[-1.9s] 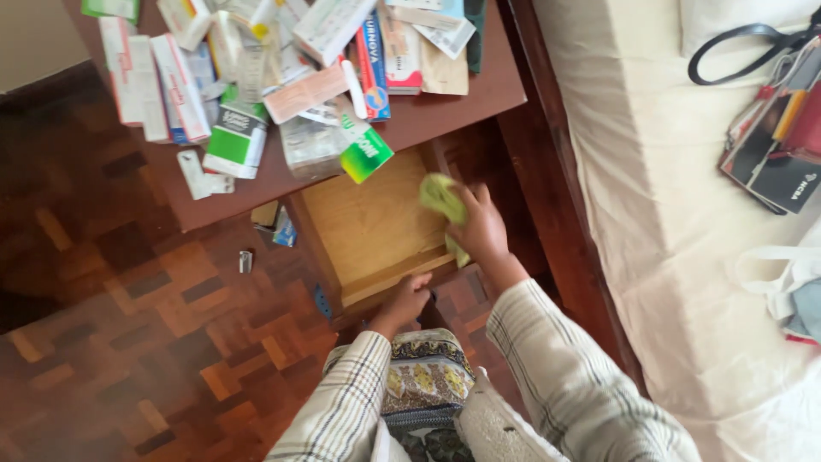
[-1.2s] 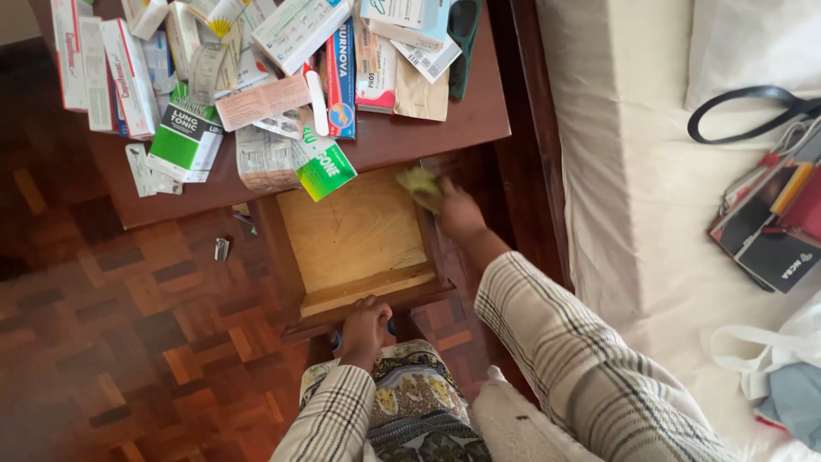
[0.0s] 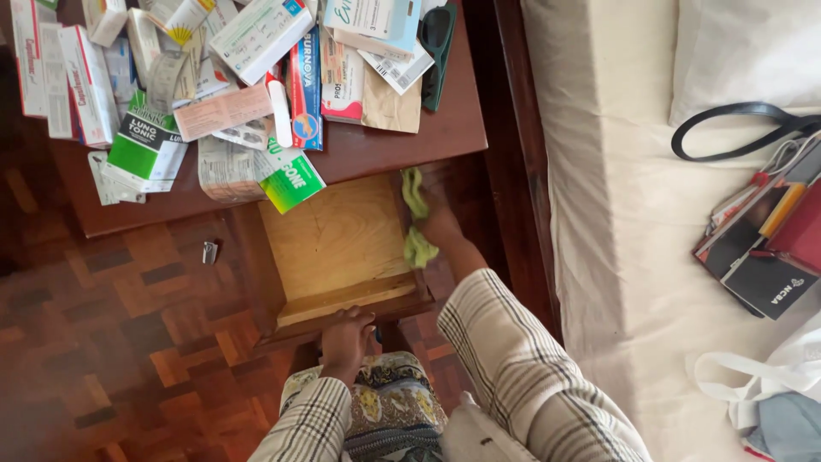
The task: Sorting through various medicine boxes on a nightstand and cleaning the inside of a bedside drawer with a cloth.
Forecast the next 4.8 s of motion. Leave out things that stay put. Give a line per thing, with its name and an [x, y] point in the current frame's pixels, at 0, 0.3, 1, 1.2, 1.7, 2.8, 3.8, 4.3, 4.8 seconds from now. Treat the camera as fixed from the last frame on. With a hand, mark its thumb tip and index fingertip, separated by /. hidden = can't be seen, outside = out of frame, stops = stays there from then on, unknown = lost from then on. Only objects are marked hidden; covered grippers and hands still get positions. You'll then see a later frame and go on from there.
green cleaning cloth: [416, 221] [448, 297] [409, 330] [398, 333] [399, 328] [388, 327] [367, 261] [325, 244] [332, 277]
wooden nightstand drawer: [339, 250] [340, 252] [348, 255] [348, 251] [342, 240] [339, 240] [340, 171] [352, 178] [364, 203]
left hand: [369, 326]/[370, 316] [373, 330]/[374, 318] [376, 328]/[382, 322] [373, 328]/[378, 322] [367, 326]/[371, 317] [345, 334]/[340, 313] [257, 248]/[247, 205] [255, 256]/[238, 212] [254, 293]/[247, 248]
right hand: [417, 220]/[422, 186] [455, 304]/[439, 280] [403, 332]/[423, 316] [391, 335]/[421, 320] [402, 333]/[431, 320] [395, 323]/[415, 309] [372, 251]/[387, 243] [319, 238]/[348, 201] [332, 276]/[344, 236]

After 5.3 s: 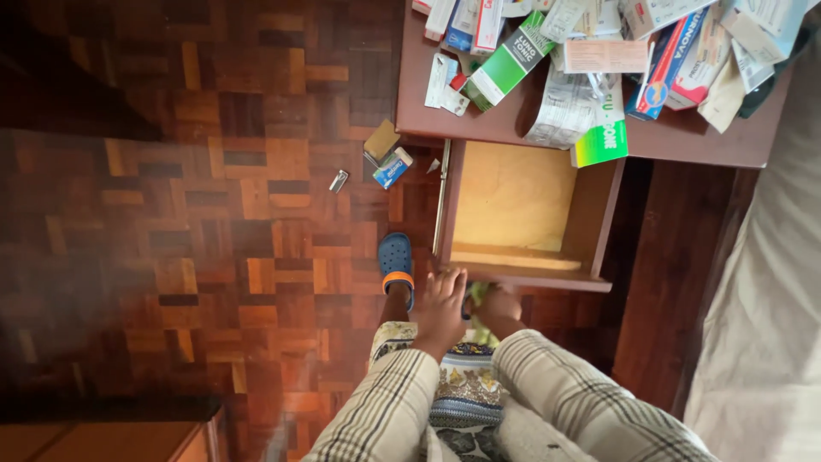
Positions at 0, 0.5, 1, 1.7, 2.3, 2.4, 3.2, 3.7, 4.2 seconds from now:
green cleaning cloth: [478, 303] [483, 275] [434, 226] [566, 277] [673, 298] [672, 300] [649, 313] [558, 333] [421, 267]
wooden nightstand drawer: [520, 216] [515, 224] [536, 116] stops
left hand: [458, 312]/[461, 271] [444, 309]/[454, 291] [427, 294]/[425, 282] [490, 301]/[488, 265] [490, 289]/[468, 274] [494, 298]/[471, 279] [534, 314]/[528, 296] [474, 382]/[468, 347] [317, 374]/[322, 346]
right hand: [469, 304]/[497, 285] [493, 270]/[477, 234] [447, 249]/[421, 224] [545, 305]/[528, 296] [650, 312]/[633, 296] [650, 316]/[639, 294] [663, 308]/[651, 287] [580, 313]/[559, 304] [456, 246]/[436, 246]

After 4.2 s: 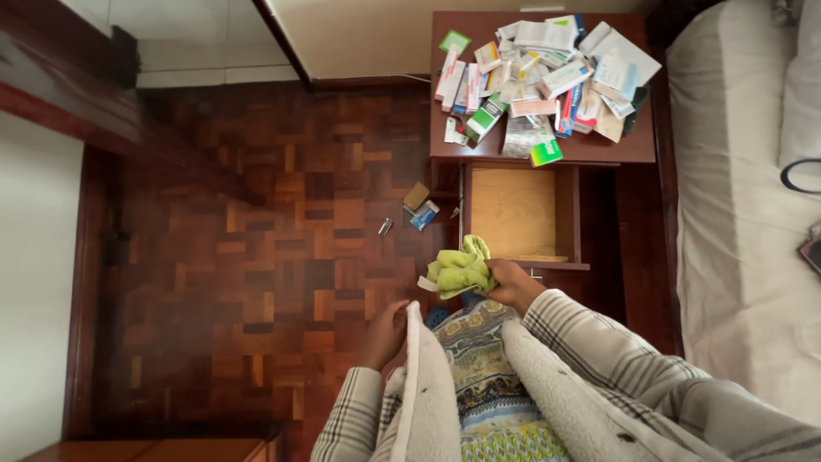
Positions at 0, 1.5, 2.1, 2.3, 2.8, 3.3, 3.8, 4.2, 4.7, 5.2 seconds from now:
green cleaning cloth: [459, 269] [371, 117] [363, 78] [359, 89] stops
green and white Flu-Gone box: [545, 150] [545, 150] [545, 150] [545, 150] [545, 150] [545, 150] [545, 150] [545, 150] [545, 150] [488, 153]
left hand: [408, 312]/[407, 303] [331, 185]/[333, 180] [328, 189]/[331, 184] [328, 187]/[332, 182] [344, 176]/[349, 166] [352, 169]/[363, 160] [348, 137]/[360, 126] [373, 140]/[384, 130] [425, 154]/[431, 149] [400, 196]/[405, 190]
right hand: [478, 262]/[465, 264] [418, 156]/[416, 156] [388, 117]/[398, 103] [380, 136]/[383, 131] [374, 173]/[374, 175] [383, 164]/[392, 165] [368, 143]/[378, 133] [409, 161]/[422, 148] [469, 155]/[490, 162] [477, 156]/[479, 160]

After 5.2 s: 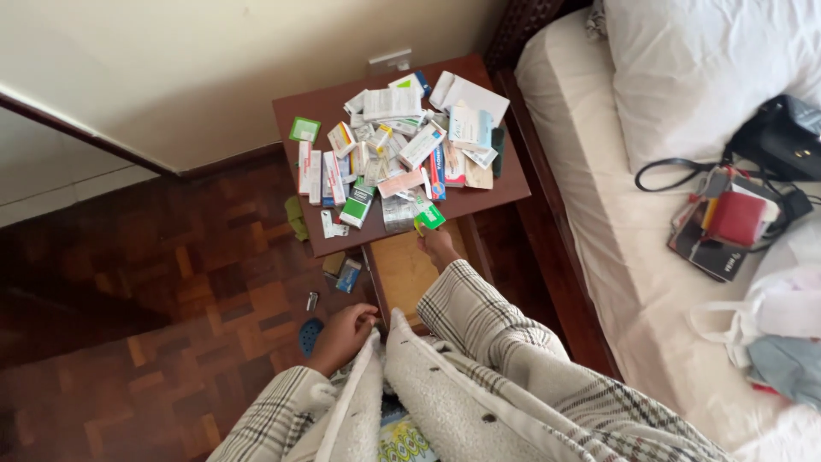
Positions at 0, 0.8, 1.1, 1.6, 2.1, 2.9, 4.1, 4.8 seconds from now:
green and white Flu-Gone box: [428, 217] [414, 224] [408, 229] [371, 283] [321, 285] [147, 202] outside [180, 210]
left hand: [373, 320]/[375, 309] [379, 304]/[380, 295] [379, 295]/[380, 285] [388, 283]/[383, 247] [368, 267]/[377, 236] [333, 202]/[357, 192] [353, 245]/[337, 172] [365, 233]/[347, 201]
right hand: [419, 223]/[422, 225] [424, 235]/[422, 239] [425, 246]/[417, 245] [398, 286]/[391, 281] [394, 270]/[391, 222] [372, 226]/[370, 183] [354, 237]/[360, 185] [378, 200]/[371, 178]

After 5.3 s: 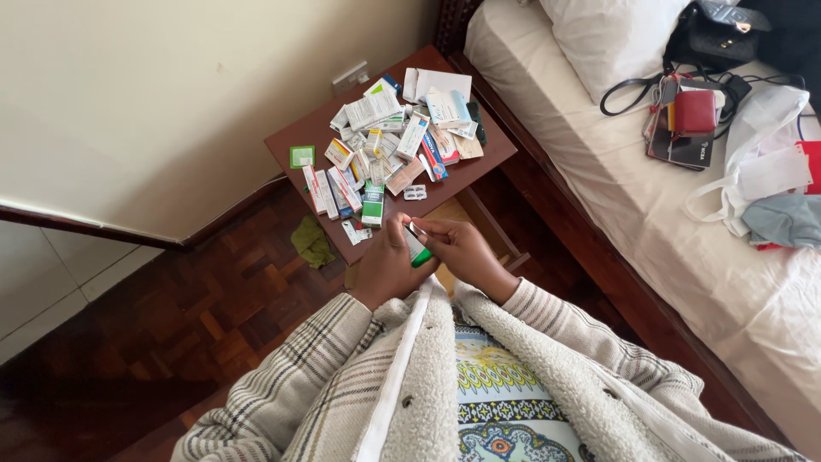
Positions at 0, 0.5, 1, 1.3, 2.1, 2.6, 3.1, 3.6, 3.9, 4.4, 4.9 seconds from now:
green and white Flu-Gone box: [417, 245] [418, 240] [414, 238] [412, 249] [410, 249] [413, 254] [413, 251] [412, 255] [409, 259] [401, 239] [425, 277]
left hand: [437, 255]/[404, 218] [438, 251]/[403, 211] [430, 245]/[399, 202] [431, 251]/[409, 220] [410, 215]/[410, 214] [420, 224]/[415, 224] [418, 224]/[412, 222] [417, 228]/[412, 225] [416, 230]/[410, 231] [392, 205]/[388, 209] [423, 263]/[413, 252]
right hand: [420, 240]/[411, 225] [422, 234]/[410, 222] [421, 234]/[410, 206] [421, 237]/[414, 215] [424, 212]/[418, 217] [430, 221]/[426, 225] [436, 213]/[421, 221] [433, 230]/[423, 230] [430, 236]/[420, 233] [417, 255]/[404, 231] [440, 281]/[432, 273]

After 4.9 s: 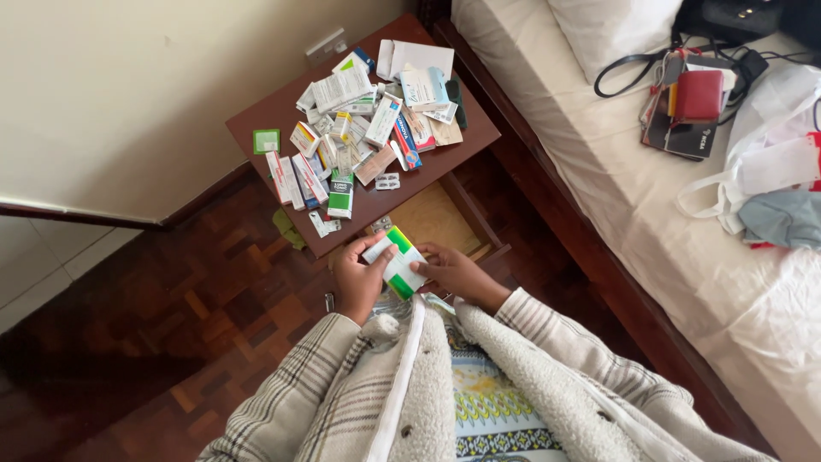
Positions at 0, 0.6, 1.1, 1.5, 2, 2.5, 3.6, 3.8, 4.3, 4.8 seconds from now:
green and white Flu-Gone box: [398, 262] [425, 294] [418, 291] [423, 279] [427, 272] [421, 268] [445, 263] [425, 262] hidden hidden
large silver blister pack: [380, 227] [380, 227] [410, 268] [408, 275] [453, 258] [421, 200] [396, 161] stops
left hand: [394, 248]/[384, 235] [442, 310]/[403, 272] [427, 306]/[398, 271] [427, 294]/[408, 261] [429, 289]/[414, 256] [426, 284]/[404, 252] [448, 280]/[431, 247] [433, 286]/[424, 258] [429, 286]/[415, 263] [416, 273]/[417, 276]
right hand: [414, 266]/[408, 255] [431, 289]/[423, 296] [414, 275]/[425, 274] [417, 281]/[423, 282] [467, 285]/[464, 282] [448, 221]/[445, 215] [447, 274]/[453, 267] [429, 264]/[433, 256] [418, 248]/[418, 248] [429, 276]/[436, 277]

